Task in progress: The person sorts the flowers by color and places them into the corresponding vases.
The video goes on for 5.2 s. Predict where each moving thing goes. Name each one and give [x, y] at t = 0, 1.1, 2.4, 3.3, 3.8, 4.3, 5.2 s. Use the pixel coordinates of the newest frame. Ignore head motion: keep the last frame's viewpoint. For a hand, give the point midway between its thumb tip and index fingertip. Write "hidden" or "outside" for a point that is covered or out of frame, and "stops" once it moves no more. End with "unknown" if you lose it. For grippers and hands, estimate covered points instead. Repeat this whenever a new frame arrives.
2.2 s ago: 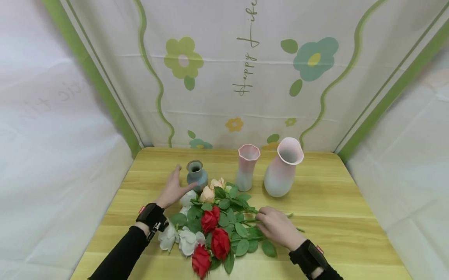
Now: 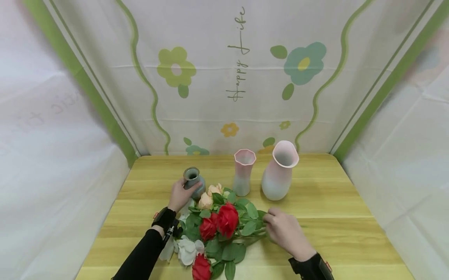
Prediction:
red rose: [228, 220] [243, 191] [302, 151] [275, 146] [263, 144] [236, 141] [178, 145]
right hand: [268, 225] [272, 204] [264, 181] unknown

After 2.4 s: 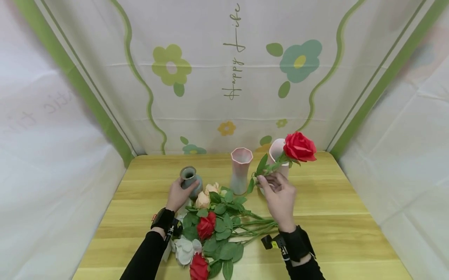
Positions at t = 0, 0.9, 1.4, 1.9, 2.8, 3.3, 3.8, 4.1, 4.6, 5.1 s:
red rose: [298, 149] [272, 144] [259, 142] [233, 140] [174, 144] [172, 151] [179, 162] stops

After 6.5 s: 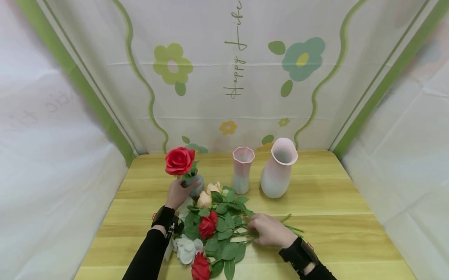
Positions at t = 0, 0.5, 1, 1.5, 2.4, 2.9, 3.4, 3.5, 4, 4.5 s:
red rose: [201, 267] [201, 266] [200, 264] [198, 261] [206, 218] [221, 183] [248, 153] [263, 147] [295, 128] [314, 126]
left hand: [189, 187] [189, 187] [189, 187] [189, 187] [191, 186] [194, 179] stops
right hand: [253, 241] [256, 238] [256, 236] [253, 232] [261, 218] [270, 207] [280, 200] [280, 197] [281, 188] [277, 182]

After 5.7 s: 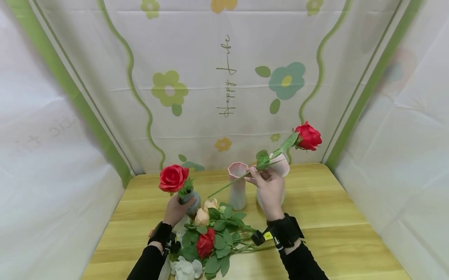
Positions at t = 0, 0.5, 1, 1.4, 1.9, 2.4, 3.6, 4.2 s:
red rose: [307, 138] [285, 138] [268, 138] [229, 128] [217, 129] [201, 131] [199, 139] [199, 139]

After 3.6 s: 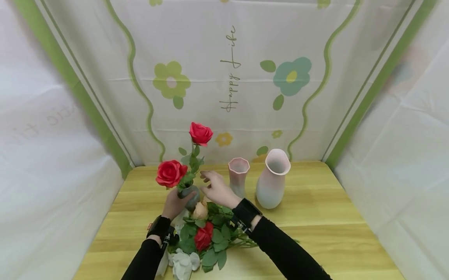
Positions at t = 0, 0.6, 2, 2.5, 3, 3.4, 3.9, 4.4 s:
red rose: [203, 236] [203, 236] [203, 236] [204, 236] [203, 236] [205, 236] [211, 214] [243, 177]
right hand: [199, 181] [220, 205] [250, 245] [249, 243] [248, 244] [250, 236] [251, 225] [250, 213]

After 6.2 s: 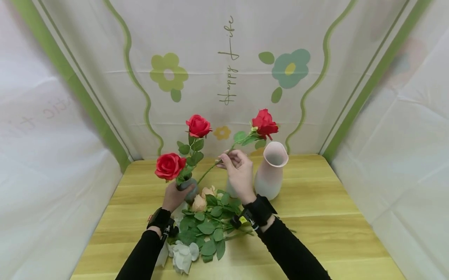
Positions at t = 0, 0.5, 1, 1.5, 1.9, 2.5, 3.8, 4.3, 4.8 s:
red rose: hidden [246, 123] [204, 122] [173, 135] [179, 141] stops
left hand: [191, 183] [191, 183] [191, 183] [189, 186] [188, 188] [189, 183] [220, 181] [232, 169] [238, 166]

